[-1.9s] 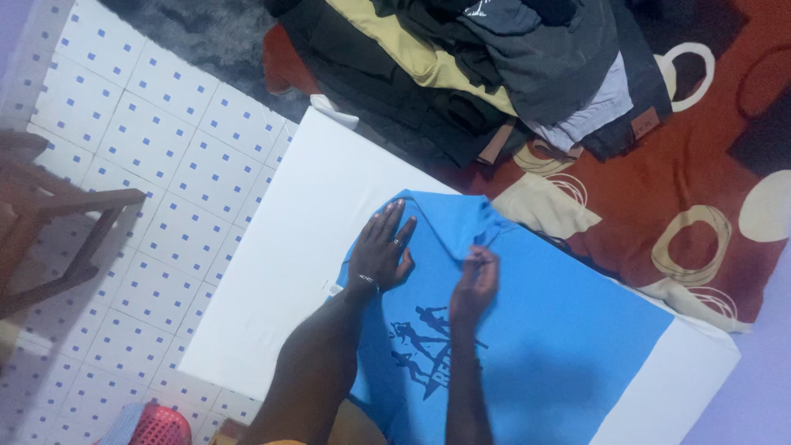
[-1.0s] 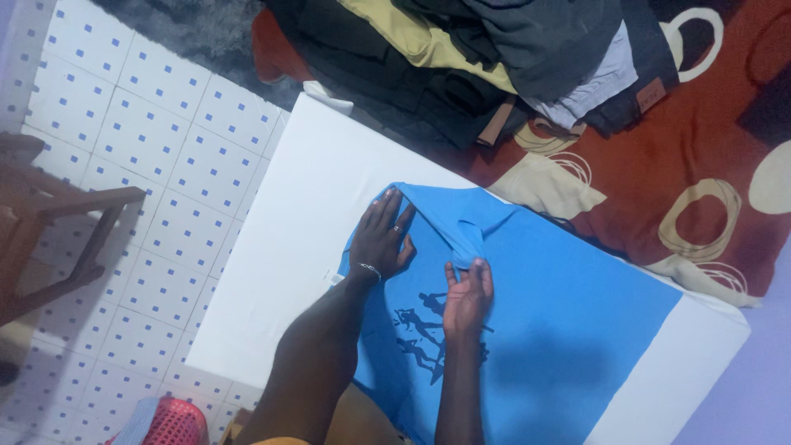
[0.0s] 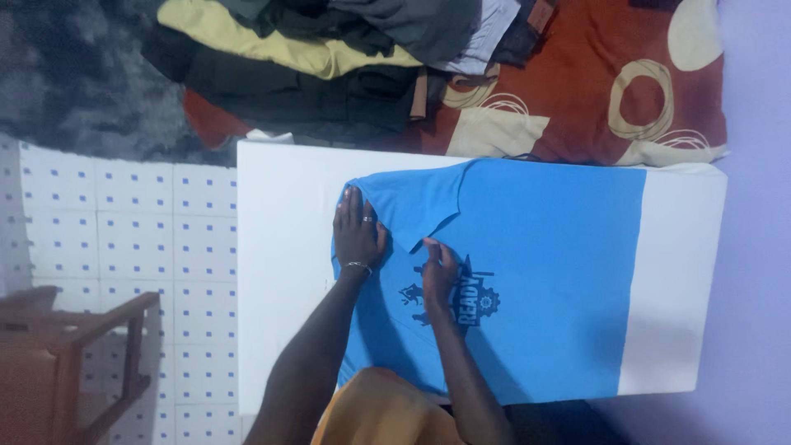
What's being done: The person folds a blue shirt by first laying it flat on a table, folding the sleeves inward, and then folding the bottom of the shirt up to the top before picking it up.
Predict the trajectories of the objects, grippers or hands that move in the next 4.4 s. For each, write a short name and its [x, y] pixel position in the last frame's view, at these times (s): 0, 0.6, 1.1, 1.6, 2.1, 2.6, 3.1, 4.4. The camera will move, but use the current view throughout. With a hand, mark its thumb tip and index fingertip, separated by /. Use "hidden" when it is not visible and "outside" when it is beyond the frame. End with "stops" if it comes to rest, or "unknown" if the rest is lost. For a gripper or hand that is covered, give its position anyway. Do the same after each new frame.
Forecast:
blue printed T-shirt: [489, 282] [487, 305] [484, 295] [478, 290] [466, 289] [465, 295] stops
left hand: [379, 226]/[366, 201] [347, 217]/[346, 224] [335, 218]/[345, 234] [327, 236]/[320, 225] [376, 265]/[369, 269] [372, 283]/[370, 276] [375, 291]/[377, 280] [376, 269]/[370, 273]
right hand: [432, 246]/[426, 244] [437, 187]/[445, 192] [431, 182]/[439, 205] [416, 195]/[420, 193] [405, 205]/[411, 199] [405, 214]/[412, 196] [410, 226]/[415, 201] [420, 220]/[422, 201]

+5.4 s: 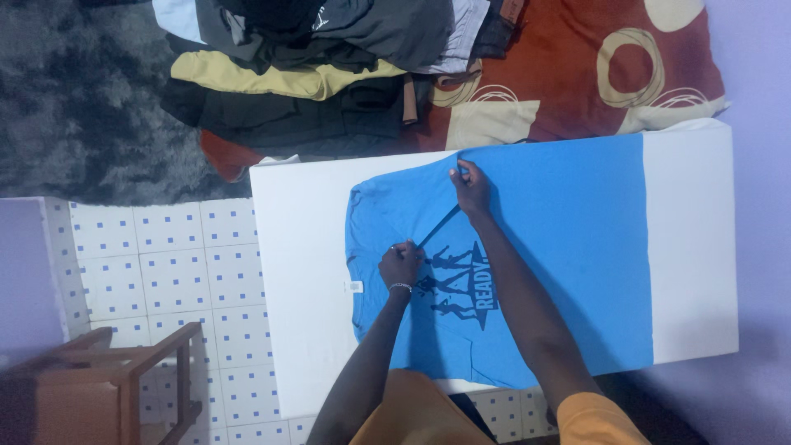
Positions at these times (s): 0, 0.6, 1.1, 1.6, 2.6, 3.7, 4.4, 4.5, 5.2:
blue printed T-shirt: [501, 263] [505, 265] [508, 273] [510, 278] [513, 277] [508, 270] [505, 268] [505, 266] [510, 263]
left hand: [410, 241]/[413, 250] [416, 240]/[410, 224] [390, 216]/[368, 183] [439, 248]/[438, 213] [399, 211]/[390, 175] [379, 210]/[372, 175] [417, 250]/[416, 237] [412, 241]/[408, 226] [417, 242]/[413, 233]
right hand: [450, 172]/[457, 163] [446, 193]/[450, 175] [435, 217]/[453, 183] [424, 223]/[428, 189] [443, 204]/[454, 169] [429, 277]/[426, 245] [440, 267]/[445, 240] [440, 267]/[444, 241] [449, 236]/[455, 216]

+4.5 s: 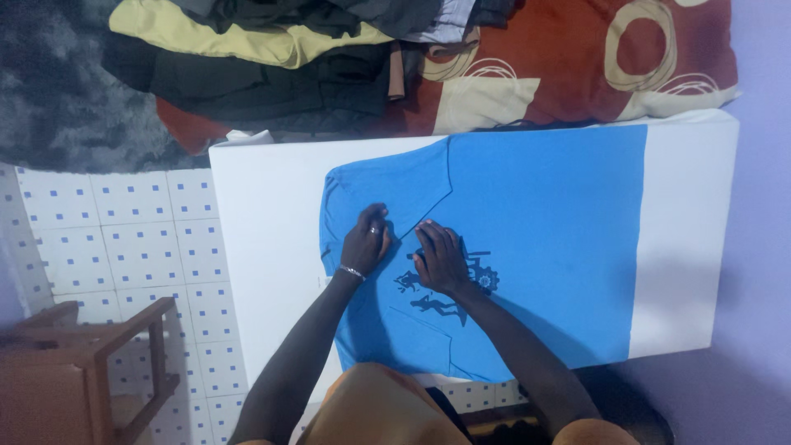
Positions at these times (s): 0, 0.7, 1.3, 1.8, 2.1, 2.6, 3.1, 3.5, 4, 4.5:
blue printed T-shirt: [483, 253] [487, 253] [485, 263] [483, 259] [482, 261] [478, 259] [471, 262] [461, 276] [452, 290] [452, 290]
left hand: [387, 231]/[383, 216] [392, 232]/[388, 223] [394, 237]/[385, 217] [397, 250]/[391, 238] [398, 251]/[395, 239] [398, 249]/[401, 233] [391, 252]/[402, 220] [389, 252]/[394, 221] [365, 212]/[340, 181] [412, 267]/[411, 242]
right hand: [417, 256]/[419, 230] [425, 224]/[430, 204] [453, 195]/[455, 187] [456, 194]/[457, 187] [460, 194]/[460, 188] [459, 197]/[460, 192] [417, 207]/[417, 185] [413, 205]/[428, 174] [411, 213]/[425, 179] [401, 227]/[405, 196]

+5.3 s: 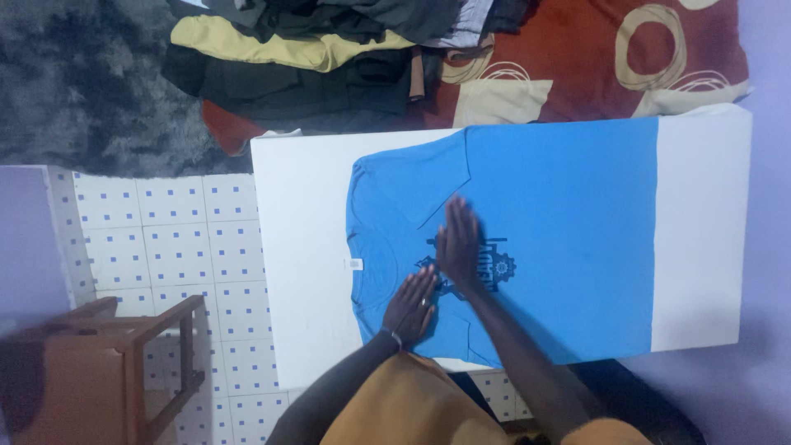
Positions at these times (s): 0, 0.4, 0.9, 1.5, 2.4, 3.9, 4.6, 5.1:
blue printed T-shirt: [503, 244] [503, 244] [503, 244] [503, 244] [419, 297] [373, 314] [370, 275] [398, 217]
left hand: [432, 308]/[432, 276] [414, 334]/[416, 304] [361, 305]/[345, 275] [352, 302]/[338, 278] [398, 359]/[405, 347] [389, 354]/[395, 337] [400, 310]/[400, 295] [423, 265]/[424, 251]
right hand: [440, 231]/[449, 207] [417, 321]/[421, 295] [396, 302]/[407, 274] [397, 317]/[399, 286] [454, 341]/[458, 324] [514, 361]/[507, 358] [481, 338]/[479, 339] [434, 269]/[434, 268]

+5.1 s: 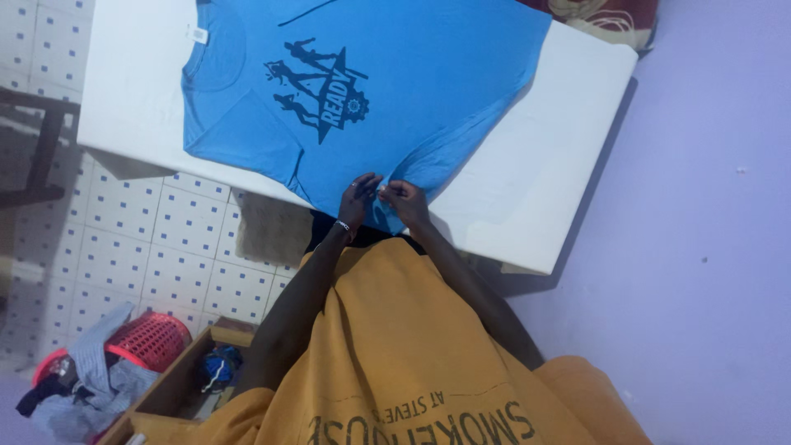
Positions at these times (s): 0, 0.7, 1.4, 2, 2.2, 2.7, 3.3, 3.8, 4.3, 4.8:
blue printed T-shirt: [358, 94] [373, 78] [387, 91] [385, 90] [386, 86] [408, 64] [428, 41] [445, 43] [452, 37] [453, 31]
left hand: [370, 188]/[372, 174] [390, 177]/[382, 164] [397, 176]/[394, 174] [411, 176]/[400, 169] [410, 172]/[408, 179] [402, 172]/[407, 170] [361, 157]/[370, 143] [346, 146]/[353, 134] [341, 142]/[347, 136] [349, 142]/[345, 144]
right hand: [383, 188]/[383, 189] [436, 135]/[432, 135] [583, 48]/[591, 49] [583, 26]/[586, 26] [587, 9]/[586, 10] outside outside outside outside outside

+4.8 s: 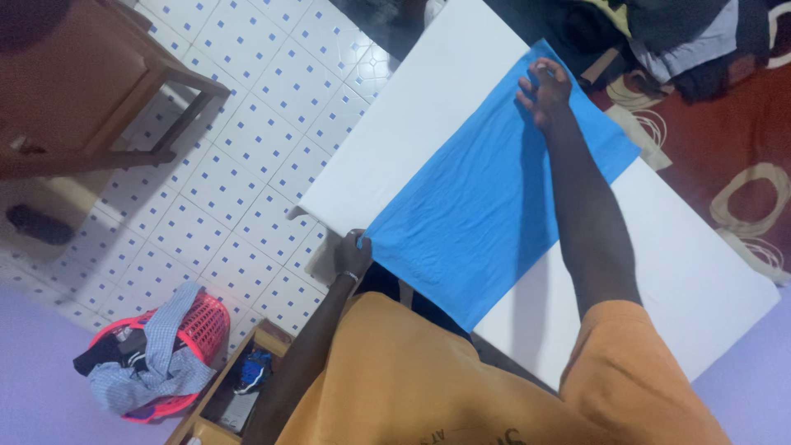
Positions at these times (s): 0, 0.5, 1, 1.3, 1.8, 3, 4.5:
blue printed T-shirt: [501, 188] [487, 193] [460, 187] [459, 184] [452, 188] [415, 192] [420, 192]
left hand: [367, 237]/[364, 234] [382, 246]/[360, 233] [354, 238]/[336, 229] [351, 231]/[335, 228] [332, 224]/[317, 216] [320, 203]/[312, 201] [346, 175]/[337, 170]
right hand: [540, 65]/[541, 61] [508, 243]/[522, 248] [451, 293]/[466, 299] [441, 297]/[454, 305] [433, 305]/[439, 305] [360, 283]/[378, 261] [412, 283]/[441, 272]

